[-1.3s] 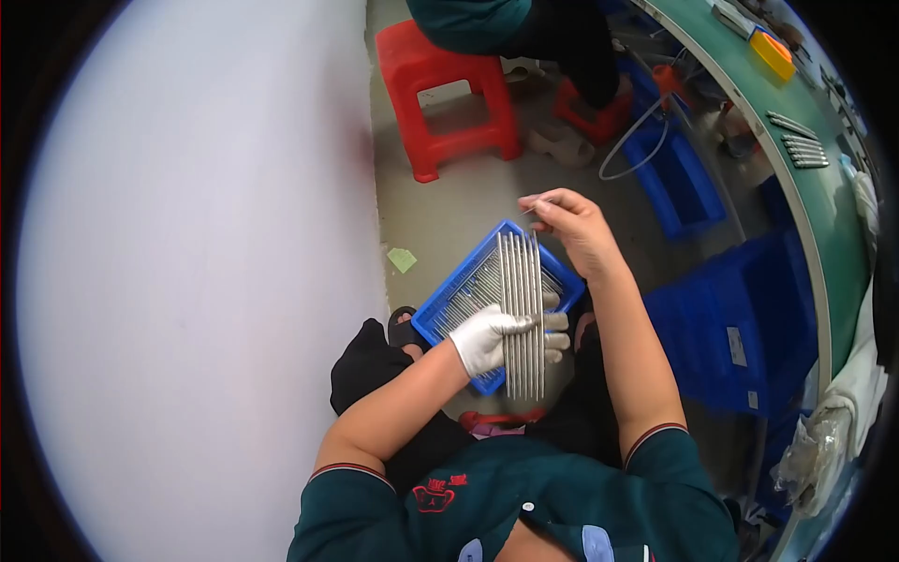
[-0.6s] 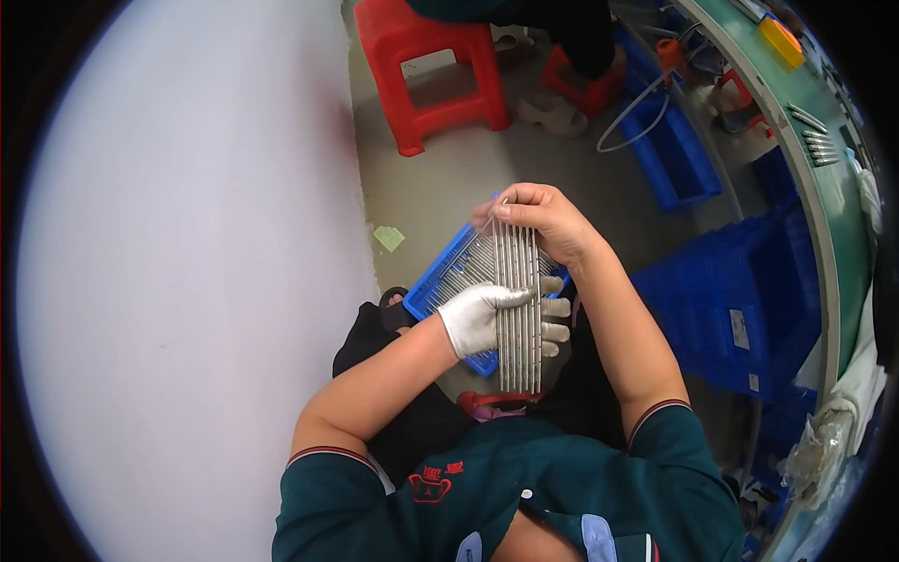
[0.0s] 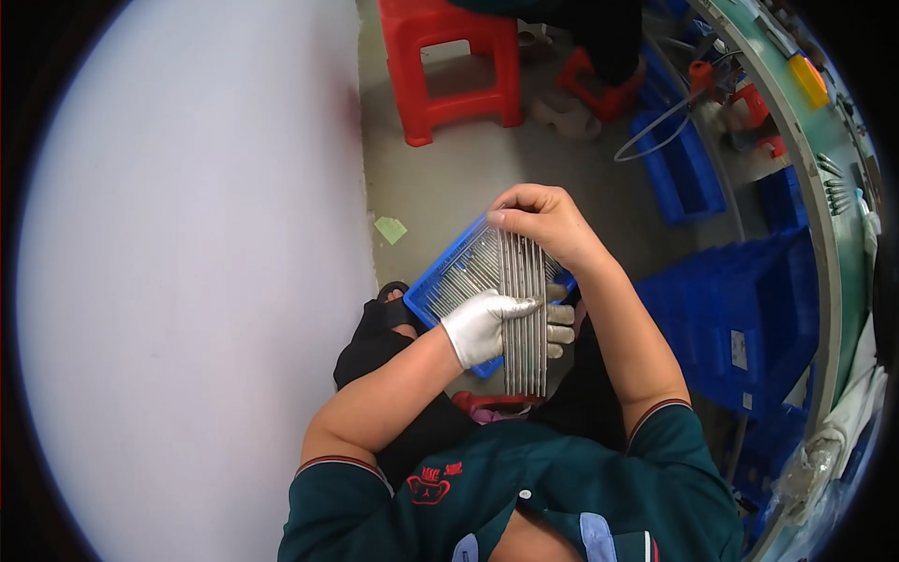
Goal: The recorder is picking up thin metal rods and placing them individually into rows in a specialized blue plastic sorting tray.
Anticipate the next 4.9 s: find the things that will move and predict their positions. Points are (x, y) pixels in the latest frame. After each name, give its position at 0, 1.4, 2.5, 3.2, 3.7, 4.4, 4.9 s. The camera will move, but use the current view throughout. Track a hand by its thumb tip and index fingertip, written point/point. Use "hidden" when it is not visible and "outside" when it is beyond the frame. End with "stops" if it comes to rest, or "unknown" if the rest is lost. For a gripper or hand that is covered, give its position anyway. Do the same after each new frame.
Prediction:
bunch of thin metal rods: (524, 311) (519, 301) (516, 300) (513, 296) (513, 312) (422, 205) (431, 206)
small thin metal tool: (494, 212) (514, 198) (511, 201) (507, 196) (492, 213) (517, 182) (488, 183)
left hand: (534, 298)/(559, 291) (530, 289)/(557, 287) (528, 285)/(553, 282) (527, 287)/(552, 280) (523, 294)/(555, 288) (407, 180)/(421, 160) (427, 188)/(435, 167)
right hand: (494, 216)/(491, 216) (512, 202)/(508, 201) (511, 205)/(508, 207) (508, 199)/(505, 198) (490, 215)/(485, 217) (533, 181)/(519, 179) (503, 180)/(493, 179)

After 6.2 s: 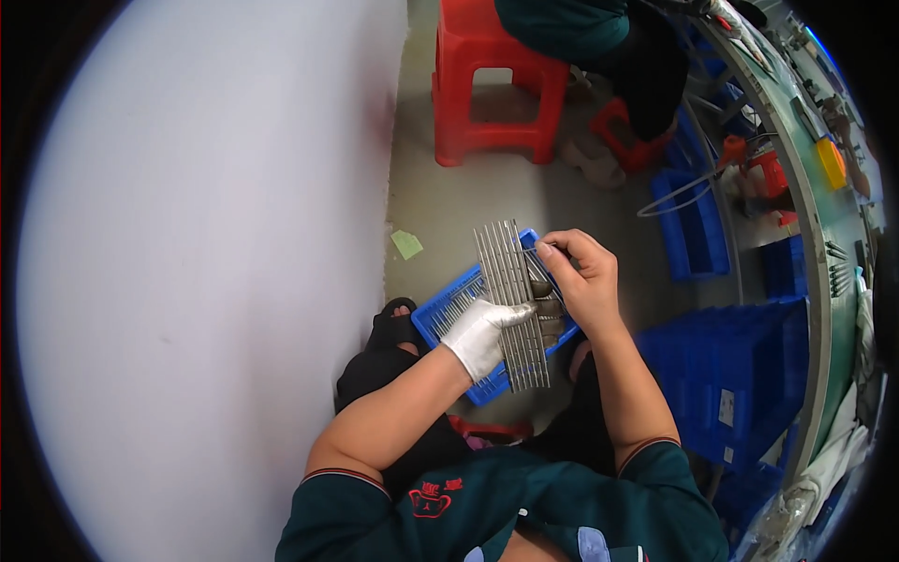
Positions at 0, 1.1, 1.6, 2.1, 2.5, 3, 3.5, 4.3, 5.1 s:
small thin metal tool: (532, 249) (521, 255) (529, 250) (520, 255) (525, 252) (512, 258) stops
right hand: (545, 249)/(544, 244) (536, 259)/(536, 255) (542, 254)/(544, 249) (533, 257)/(537, 252) (540, 255)/(542, 251) (529, 262)/(530, 257) stops

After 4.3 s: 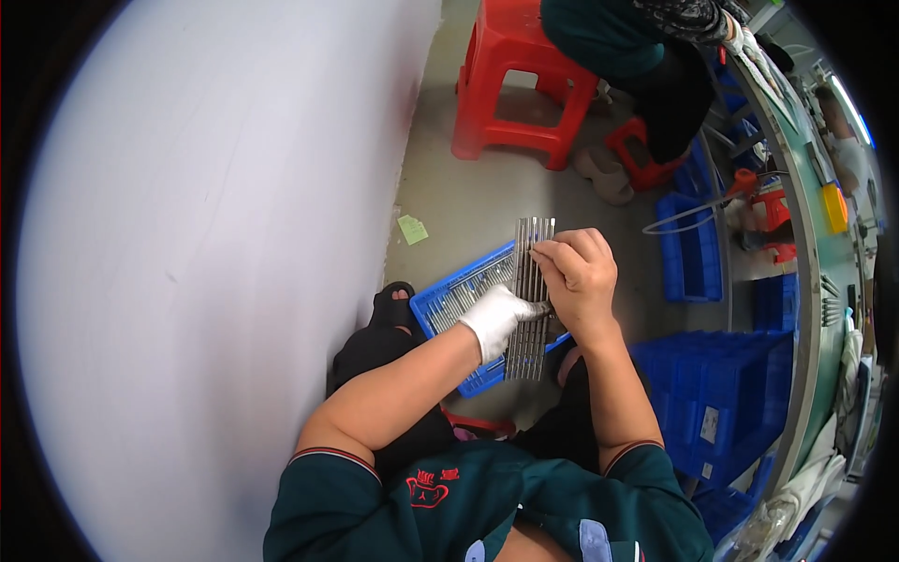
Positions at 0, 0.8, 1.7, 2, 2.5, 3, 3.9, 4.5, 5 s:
small thin metal tool: (530, 250) (532, 251) (528, 250) (519, 257) (524, 251) (527, 252) (535, 256) (527, 264) (519, 265)
right hand: (541, 254)/(545, 249) (544, 253)/(548, 253) (541, 253)/(546, 251) (537, 261)/(536, 259) (537, 257)/(539, 252) (538, 256)/(542, 251) (545, 259)/(549, 255) (539, 266)/(545, 262) (532, 270)/(535, 265)

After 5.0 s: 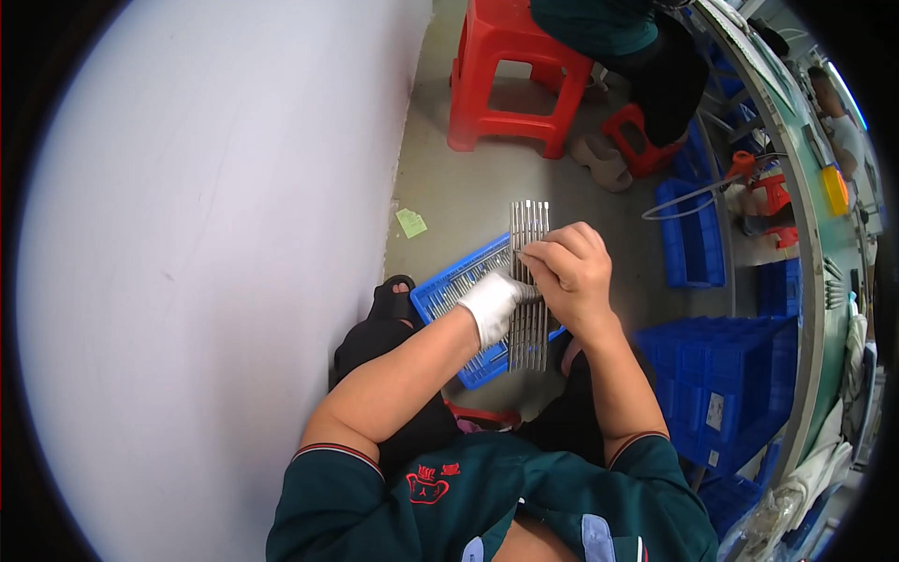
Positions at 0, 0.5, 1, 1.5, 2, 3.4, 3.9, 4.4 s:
small thin metal tool: (517, 253) (519, 261) (517, 264) (518, 261) (520, 258) (535, 242) (525, 245) (521, 248)

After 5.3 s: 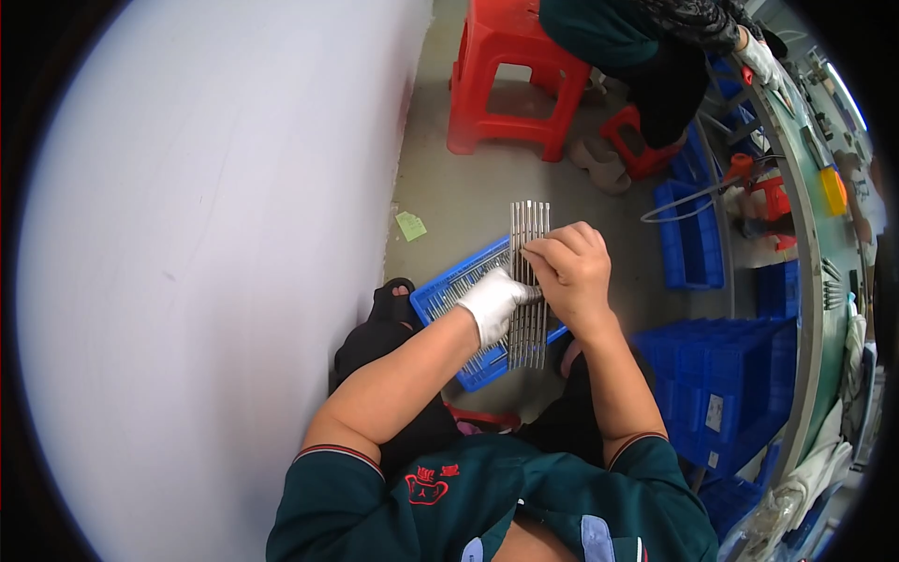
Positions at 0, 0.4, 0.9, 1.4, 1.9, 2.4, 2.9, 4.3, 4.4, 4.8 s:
small thin metal tool: (521, 249) (526, 252) (524, 254) (534, 253) (524, 256) (537, 243) (544, 242) (533, 252) (529, 255) (539, 250)
right hand: (536, 253)/(538, 250) (539, 255)/(543, 250) (538, 258)/(542, 254) (546, 257)/(549, 253) (536, 261)/(541, 256) (548, 247)/(553, 243) (556, 246)/(560, 244) (544, 256)/(547, 252) (541, 259)/(543, 257) (553, 253)/(558, 249)

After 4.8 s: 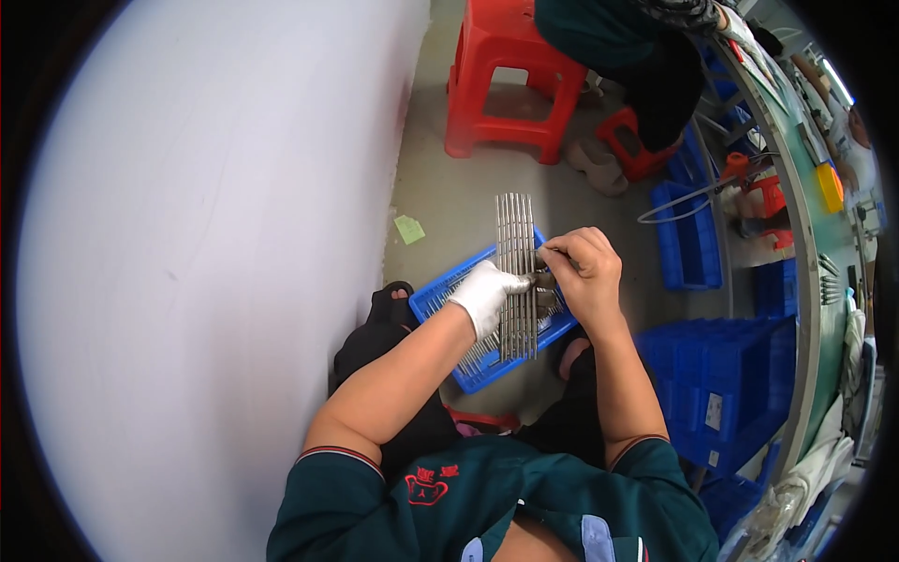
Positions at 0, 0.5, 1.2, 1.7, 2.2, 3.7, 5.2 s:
bunch of thin metal rods: (517, 277) (518, 277) (520, 279) (522, 281) (518, 278) (505, 265) (501, 264)
small thin metal tool: (534, 250) (532, 250) (537, 242) (531, 245) (541, 239) (535, 251) (511, 257)
left hand: (529, 281)/(541, 266) (533, 281)/(543, 265) (536, 280)/(545, 263) (534, 285)/(542, 270) (535, 282)/(545, 263) (512, 241)/(527, 241) (503, 235)/(519, 239)
right hand: (548, 252)/(553, 248) (546, 253)/(550, 250) (552, 244)/(556, 241) (543, 248)/(545, 243) (554, 243)/(560, 241) (551, 251)/(555, 249) (523, 264)/(524, 259)

